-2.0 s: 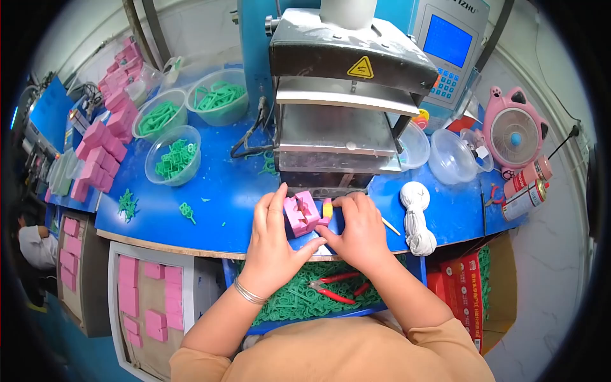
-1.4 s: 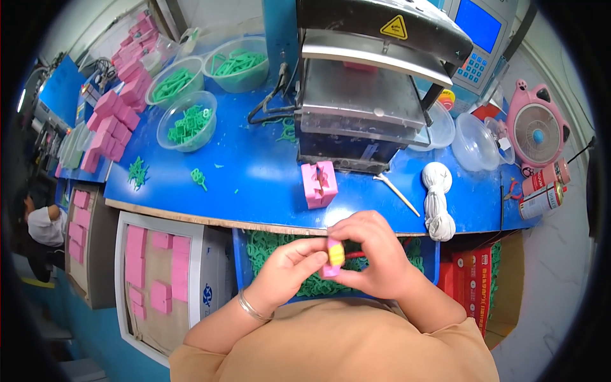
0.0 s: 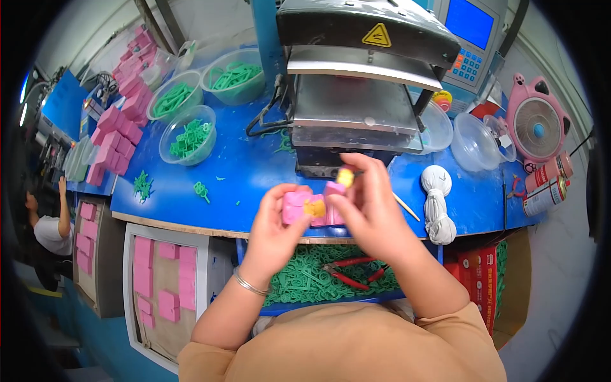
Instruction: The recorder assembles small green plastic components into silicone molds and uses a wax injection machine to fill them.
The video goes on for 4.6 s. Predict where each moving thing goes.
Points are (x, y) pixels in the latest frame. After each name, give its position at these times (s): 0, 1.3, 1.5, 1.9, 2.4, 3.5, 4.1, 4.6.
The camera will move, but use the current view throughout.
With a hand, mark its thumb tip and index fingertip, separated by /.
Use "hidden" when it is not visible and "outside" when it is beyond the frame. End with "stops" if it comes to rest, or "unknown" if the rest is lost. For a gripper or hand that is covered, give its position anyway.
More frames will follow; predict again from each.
pink silicone mold: (310, 208) (319, 203) (330, 205) (346, 267) (325, 256) (263, 209) (228, 215) (279, 208)
pink silicone mold: (350, 75) (350, 75) (350, 75) (350, 75) (350, 75) (350, 75) (356, 157) (299, 208)
clear plastic plate: (355, 113) (355, 113) (355, 113) (355, 113) (355, 113) (355, 113) (351, 212) (346, 262)
yellow and pink mold core: (342, 180) (324, 206) (328, 219) (341, 257) (324, 257) hidden hidden hidden
left hand: (308, 214)/(297, 187) (325, 218)/(303, 180) (333, 221)/(324, 192) (328, 267)/(332, 231) (313, 256)/(319, 222) (273, 232)/(256, 188) (254, 231)/(204, 191) (293, 231)/(272, 169)
right hand: (334, 199)/(346, 161) (332, 222)/(333, 185) (340, 220)/(342, 186) (348, 265)/(344, 236) (347, 280)/(349, 255) (402, 187)/(378, 175) (390, 254)/(355, 212) (374, 291)/(348, 257)

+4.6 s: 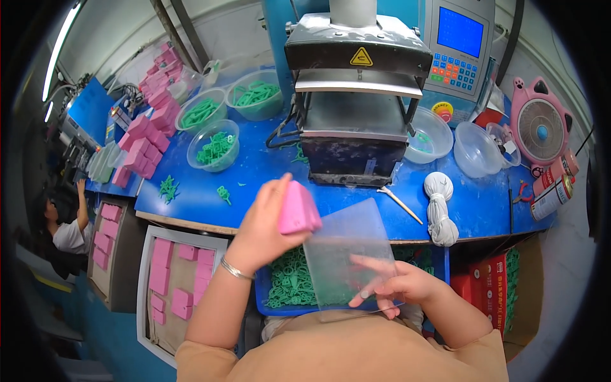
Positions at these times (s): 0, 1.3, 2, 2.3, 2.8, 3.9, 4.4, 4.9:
pink silicone mold: (293, 209) (368, 131) (360, 81) hidden hidden hidden hidden hidden
pink silicone mold: (310, 208) (283, 196) (285, 198) (282, 199) (196, 248) hidden (187, 265) (187, 265)
clear plastic plate: (351, 260) (352, 198) (361, 115) (361, 124) (374, 125) (359, 130) stops
left hand: (305, 231)/(288, 174) (301, 208)/(278, 183) (305, 210)/(279, 187) (306, 214)/(279, 190) (214, 254)/(182, 243) (190, 247)/(172, 234) (189, 282)/(172, 278) (195, 298)/(174, 287)
right hand: (379, 290)/(356, 259) (434, 226)/(385, 188) (430, 137)/(404, 129) (433, 137)/(415, 160) (434, 133)/(415, 150) (401, 133)/(394, 174) (335, 229)/(353, 236) (366, 216)/(379, 229)

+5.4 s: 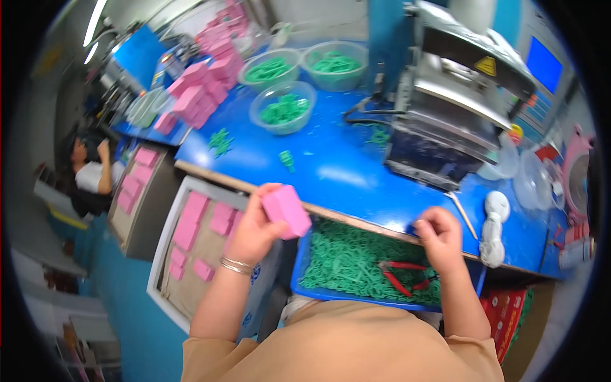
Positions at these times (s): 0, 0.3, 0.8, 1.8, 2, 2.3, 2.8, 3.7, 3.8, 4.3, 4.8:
pink silicone mold: (286, 212) (399, 214) (413, 213) (394, 218) (401, 219) (401, 195) stops
small yellow and pink mold insert: hidden hidden hidden hidden (452, 199) (449, 212) (430, 248) (503, 226) (475, 238) (456, 219) (456, 219)
small yellow and pink mold insert: hidden hidden hidden hidden (459, 224) (462, 221) (401, 255) (338, 246) (339, 237) (388, 263) (381, 262)
green wax ring casting: hidden hidden (399, 213) (407, 220) (455, 210) (456, 215) (413, 251) (346, 238) (342, 232) (398, 260) (394, 264)
left hand: (289, 227)/(276, 180) (394, 236)/(397, 192) (397, 227)/(390, 192) (394, 243)/(400, 203) (397, 239)/(392, 203) (399, 219)/(386, 171) (412, 265)/(427, 226) (361, 244)/(353, 226) (347, 244)/(346, 226) (382, 261)/(391, 269) (384, 263)/(385, 265)
right hand: (413, 225)/(418, 228) (385, 241)/(404, 194) (421, 220)/(437, 183) (399, 241)/(407, 206) (441, 235)/(442, 177) (479, 210)/(453, 176) (421, 253)/(430, 202) (510, 211)/(507, 208) (487, 219)/(484, 216) (389, 286)/(403, 240) (392, 277)/(394, 250)

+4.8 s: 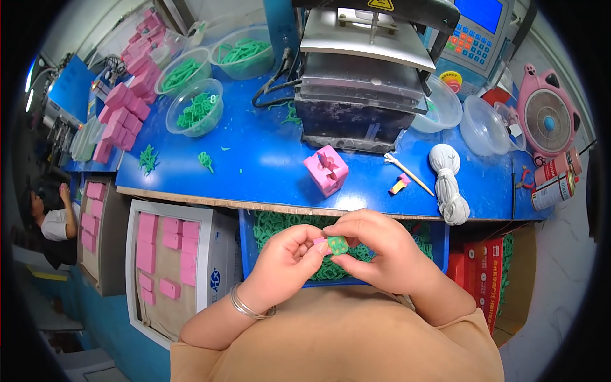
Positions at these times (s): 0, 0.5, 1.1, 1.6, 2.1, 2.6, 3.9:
small yellow and pink mold insert: (323, 245) (328, 259) (331, 267) (312, 258) (302, 284) (298, 259) hidden
green wax ring casting: (337, 245) (340, 257) (344, 265) (364, 248) (356, 254) (326, 256) (187, 114)
left hand: (325, 246)/(329, 248) (322, 247)/(330, 261) (328, 258)/(323, 275) (304, 247)/(302, 272) (299, 255)/(328, 271) (322, 256)/(326, 249) (189, 124)/(183, 117)
right hand: (337, 260)/(331, 232) (340, 266)/(332, 243) (348, 273)/(332, 258) (365, 260)/(354, 242) (356, 273)/(341, 239) (343, 275)/(340, 242) (364, 225)/(374, 213)

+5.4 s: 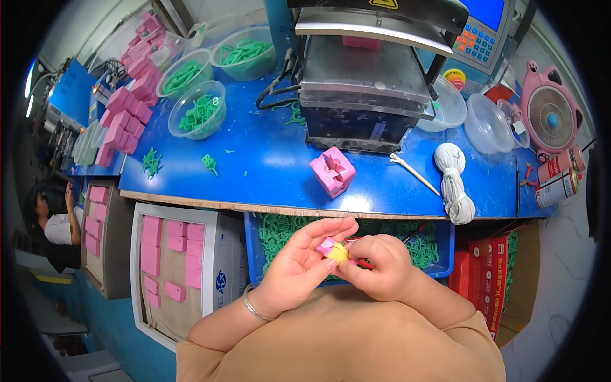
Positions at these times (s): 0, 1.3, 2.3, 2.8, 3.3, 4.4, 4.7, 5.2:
pink silicone mold: (332, 172) (332, 172) (332, 172) (332, 172) (332, 172) (343, 202) (358, 214) (363, 240)
small yellow and pink mold insert: (341, 256) (341, 271) (359, 270) (360, 264) (387, 232) hidden hidden hidden
small yellow and pink mold insert: (328, 247) (340, 255) (347, 244) (351, 241) (387, 210) (348, 205) (349, 208) (358, 240)
left hand: (336, 261)/(338, 218) (334, 257)/(351, 241) (340, 255)/(366, 231) (346, 255)/(363, 236) (325, 208)/(301, 178) (352, 218)/(332, 175) (350, 217)/(344, 181) (345, 241)/(355, 212)
right hand: (340, 269)/(345, 266) (340, 274)/(337, 242) (355, 274)/(345, 225) (359, 263)/(353, 225) (379, 236)/(385, 193) (356, 220)/(354, 177) (370, 227)/(370, 184) (361, 251)/(361, 223)

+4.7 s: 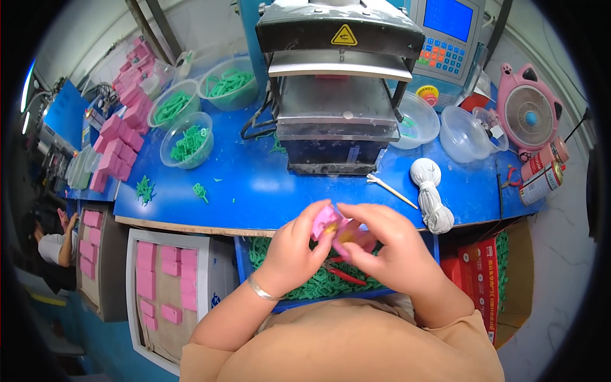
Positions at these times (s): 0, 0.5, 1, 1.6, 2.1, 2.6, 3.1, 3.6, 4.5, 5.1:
pink silicone mold: (332, 76) (332, 76) (332, 76) (332, 76) (332, 76) (332, 76) (337, 111) (313, 214) (253, 187) (254, 189)
pink silicone mold: (339, 232) (344, 256) (330, 252) (329, 264) (333, 256) (321, 250) (207, 214) (293, 219) (331, 249) (349, 123)
clear plastic plate: (337, 111) (337, 111) (337, 111) (337, 111) (337, 111) (337, 111) (333, 165) (331, 244) (356, 250) (350, 195)
small yellow and pink mold insert: (330, 227) (340, 256) (330, 251) hidden hidden hidden hidden hidden hidden hidden
left hand: (332, 236)/(325, 203) (328, 258)/(335, 231) (319, 242)/(331, 218) (336, 284)/(337, 240) (344, 290)/(335, 222) (321, 266)/(318, 225) (232, 222)/(214, 192) (308, 242)/(292, 180) (329, 268)/(338, 268) (272, 206)/(243, 173)
right hand: (350, 243)/(347, 204) (344, 266)/(342, 240) (351, 259)/(352, 237) (339, 273)/(337, 235) (350, 231)/(315, 226) (319, 238)/(317, 198) (372, 213)/(333, 206) (355, 272)/(332, 251) (347, 289)/(332, 279) (401, 226)/(355, 198)

